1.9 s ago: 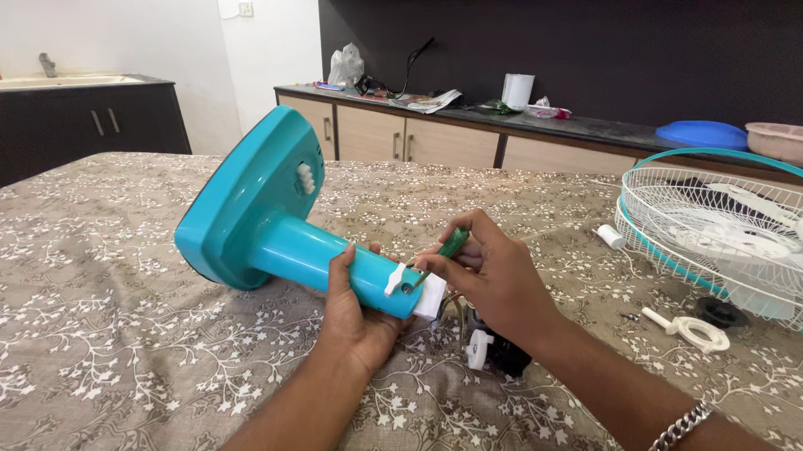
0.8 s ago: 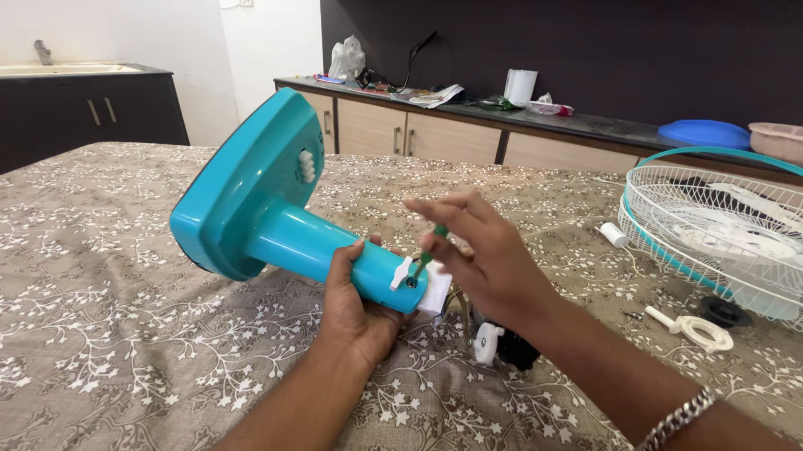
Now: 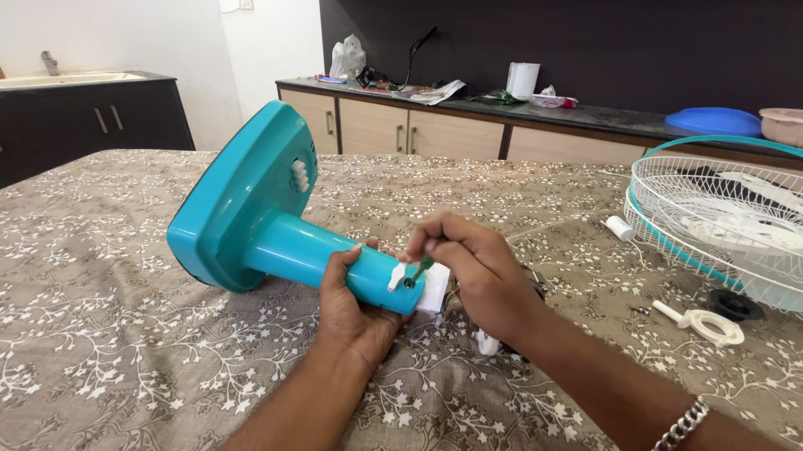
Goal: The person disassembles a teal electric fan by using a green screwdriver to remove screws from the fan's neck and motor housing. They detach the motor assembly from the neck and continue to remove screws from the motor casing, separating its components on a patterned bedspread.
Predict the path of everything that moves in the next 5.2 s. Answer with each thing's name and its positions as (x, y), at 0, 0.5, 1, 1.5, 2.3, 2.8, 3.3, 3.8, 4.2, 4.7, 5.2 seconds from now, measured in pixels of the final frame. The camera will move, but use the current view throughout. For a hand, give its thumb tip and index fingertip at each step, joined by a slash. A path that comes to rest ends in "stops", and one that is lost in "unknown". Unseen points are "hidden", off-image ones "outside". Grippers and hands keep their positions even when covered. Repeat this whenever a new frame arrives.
green screwdriver: (423, 266) (416, 273) (419, 266) (422, 259) (414, 271) (411, 276) (410, 252) (412, 259) (429, 250) (429, 237) (429, 235)
long metal bolt: (409, 283) (411, 285) (411, 285) (410, 285) (408, 283) (409, 287) (408, 285) (408, 286) (412, 279) (412, 268) (415, 263)
left hand: (354, 249)/(372, 240) (359, 252)/(378, 243) (357, 248)/(383, 243) (359, 252)/(376, 242) (356, 251)/(375, 242) (354, 253)/(374, 242) (354, 252)/(374, 239) (354, 251)/(373, 242) (357, 242)/(387, 245) (382, 249)/(405, 267) (389, 253)/(399, 265)
right hand: (433, 244)/(415, 251) (434, 209)/(448, 257) (386, 270)/(384, 268) (426, 251)/(417, 233) (436, 218)/(437, 251) (427, 199)/(453, 245) (398, 238)/(372, 214) (418, 261)/(391, 232) (439, 250)/(430, 218) (441, 236)/(428, 215) (436, 235)/(418, 213)

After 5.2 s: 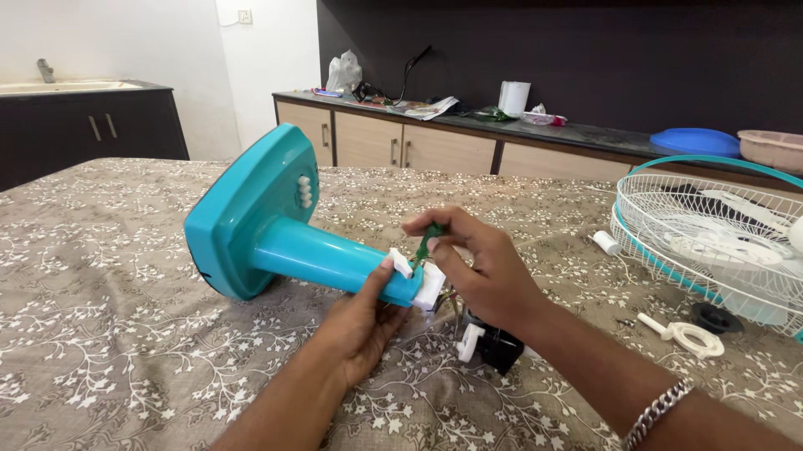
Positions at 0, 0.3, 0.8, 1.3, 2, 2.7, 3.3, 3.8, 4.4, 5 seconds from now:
left hand: (385, 264)/(395, 275) (371, 254)/(392, 279) (379, 270)/(394, 280) (382, 277)/(395, 280) (384, 260)/(401, 276) (386, 269)/(399, 284) (390, 280)/(397, 284) (389, 278)/(397, 284) (386, 277)/(396, 282) (389, 264)/(401, 284)
right hand: (431, 247)/(414, 225) (420, 250)/(412, 226) (418, 253)/(412, 231) (428, 253)/(423, 213) (424, 241)/(424, 228) (430, 243)/(417, 221) (431, 249)/(431, 228) (444, 244)/(435, 221) (434, 242)/(431, 219) (438, 230)/(426, 206)

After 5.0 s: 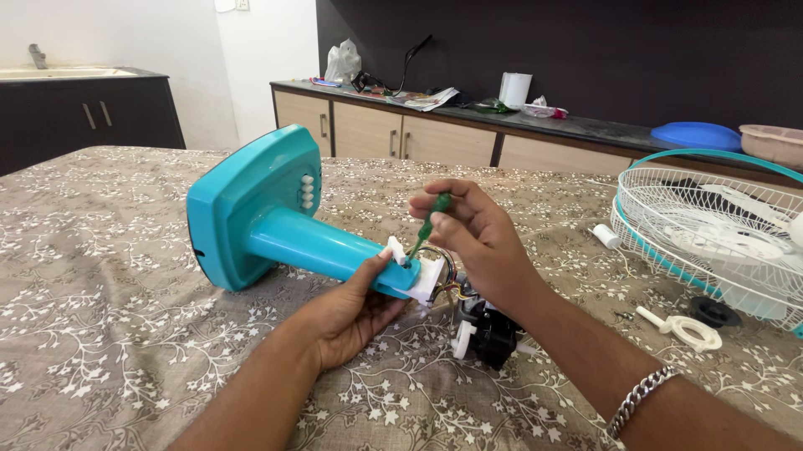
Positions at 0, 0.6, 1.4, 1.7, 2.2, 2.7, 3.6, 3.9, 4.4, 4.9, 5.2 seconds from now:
green screwdriver: (429, 224) (465, 215) (464, 207) (438, 240) (427, 245) (495, 217) (517, 258) (502, 274) (493, 278) stops
long metal bolt: (406, 264) (410, 261) (410, 261) (410, 262) (410, 263) (458, 229) (466, 245) (457, 256) stops
left hand: (388, 252)/(401, 272) (387, 249)/(393, 289) (383, 249)/(380, 291) (383, 251)/(380, 289) (392, 256)/(382, 296) (417, 262)/(437, 237) (456, 245)/(452, 225) (442, 253)/(435, 235) (444, 259)/(445, 232) (443, 265)/(450, 250) (442, 266)/(448, 249)
right hand: (439, 218)/(427, 192) (471, 193)/(464, 173) (442, 207)/(437, 213) (406, 261)/(419, 241) (406, 250)/(412, 235) (474, 217)/(469, 220) (480, 253)/(474, 247) (464, 268)/(464, 260) (467, 271)/(464, 259) (467, 283)/(460, 268) (467, 281)/(462, 262)

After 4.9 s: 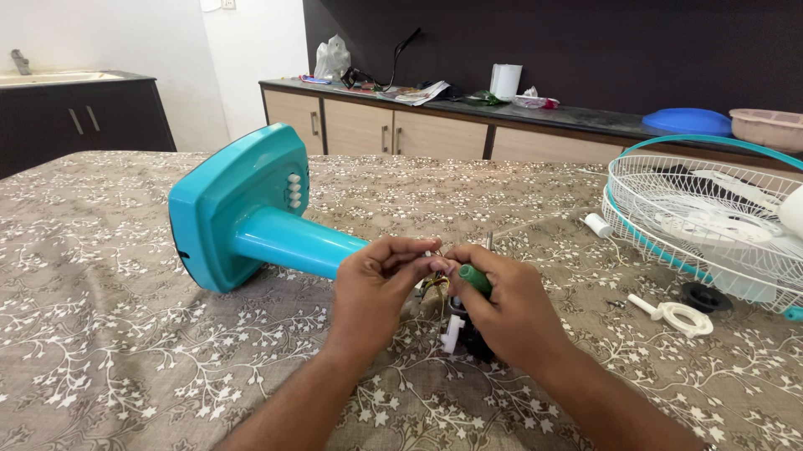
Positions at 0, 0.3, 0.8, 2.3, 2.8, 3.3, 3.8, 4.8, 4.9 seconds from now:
green screwdriver: (476, 278) (477, 279) (482, 280) (500, 286) (495, 284) (498, 271) stops
long metal bolt: (440, 256) (440, 256) (445, 256) (457, 266) (451, 263) stops
left hand: (428, 262)/(434, 247) (427, 264)/(432, 246) (427, 257)/(419, 220) (447, 284)/(437, 230) (430, 262)/(438, 238) (436, 258)/(446, 250) (433, 256)/(437, 249) stops
right hand: (453, 279)/(446, 264) (453, 277)/(447, 258) (453, 269)/(447, 264) (470, 266)/(467, 292) (468, 266)/(466, 292) (470, 254)/(466, 245) (466, 260)/(475, 240) (456, 274)/(474, 249) (464, 262)/(470, 254)

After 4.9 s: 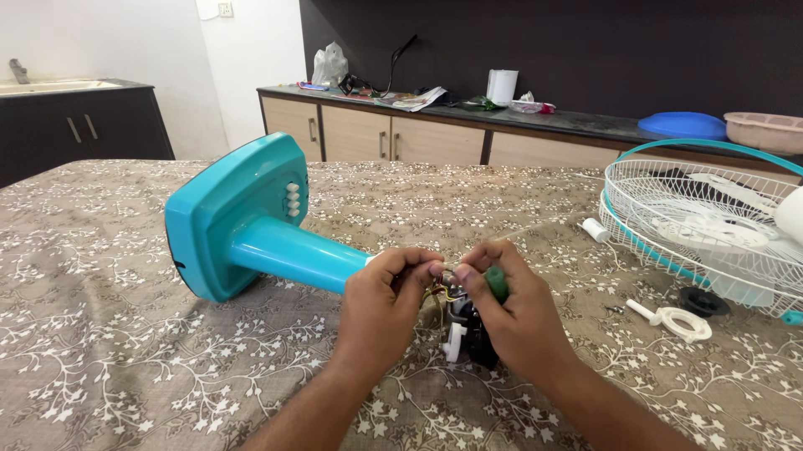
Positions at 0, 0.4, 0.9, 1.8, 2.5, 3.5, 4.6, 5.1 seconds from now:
green screwdriver: (497, 283) (496, 279) (506, 263) (500, 266) (492, 267) (505, 274) (643, 273) (628, 262)
long metal bolt: (450, 269) (447, 271) (454, 264) (445, 266) (447, 266) (451, 278) (619, 293) (627, 298)
left hand: (430, 267)/(434, 261) (430, 273)/(432, 263) (425, 264)/(426, 256) (423, 266)/(424, 257) (422, 264)/(425, 257) (435, 277)/(433, 281) (468, 250)/(452, 265) (313, 257)/(288, 246)
right hand: (462, 273)/(468, 265) (460, 268)/(467, 262) (456, 273)/(479, 247) (459, 265)/(472, 254) (442, 285)/(465, 255) (463, 289)/(461, 282) (627, 297)/(637, 292) (615, 281)/(615, 274)

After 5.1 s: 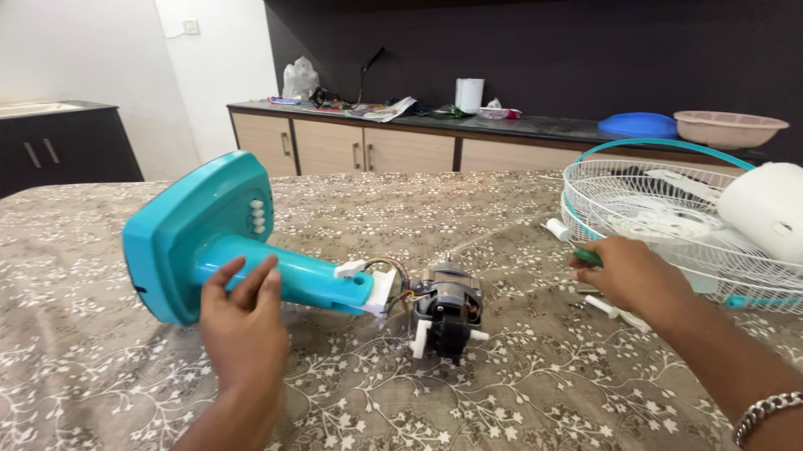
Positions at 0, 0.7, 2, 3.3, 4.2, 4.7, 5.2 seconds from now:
teal fan stand with motor: (238, 264) (236, 264) (219, 267) (218, 268) (216, 267) (218, 266) (215, 259)
green screwdriver: (587, 257) (459, 244) (352, 269) (352, 272) (353, 272) (359, 260) (354, 279)
white wing knob: (350, 268) (350, 268) (338, 269) (342, 279) (337, 267) (344, 263) (341, 283)
left hand: (273, 270)/(247, 260) (287, 258)/(305, 281) (313, 274)/(326, 271) (314, 266)/(329, 266) (311, 268)/(330, 267) (313, 267)/(334, 264) (304, 257)/(330, 260)
right hand: (575, 276)/(576, 269) (426, 257)/(450, 259) (319, 287)/(359, 264) (354, 282)/(339, 270) (340, 288)/(344, 265) (347, 270)/(358, 247) (330, 304)/(348, 288)

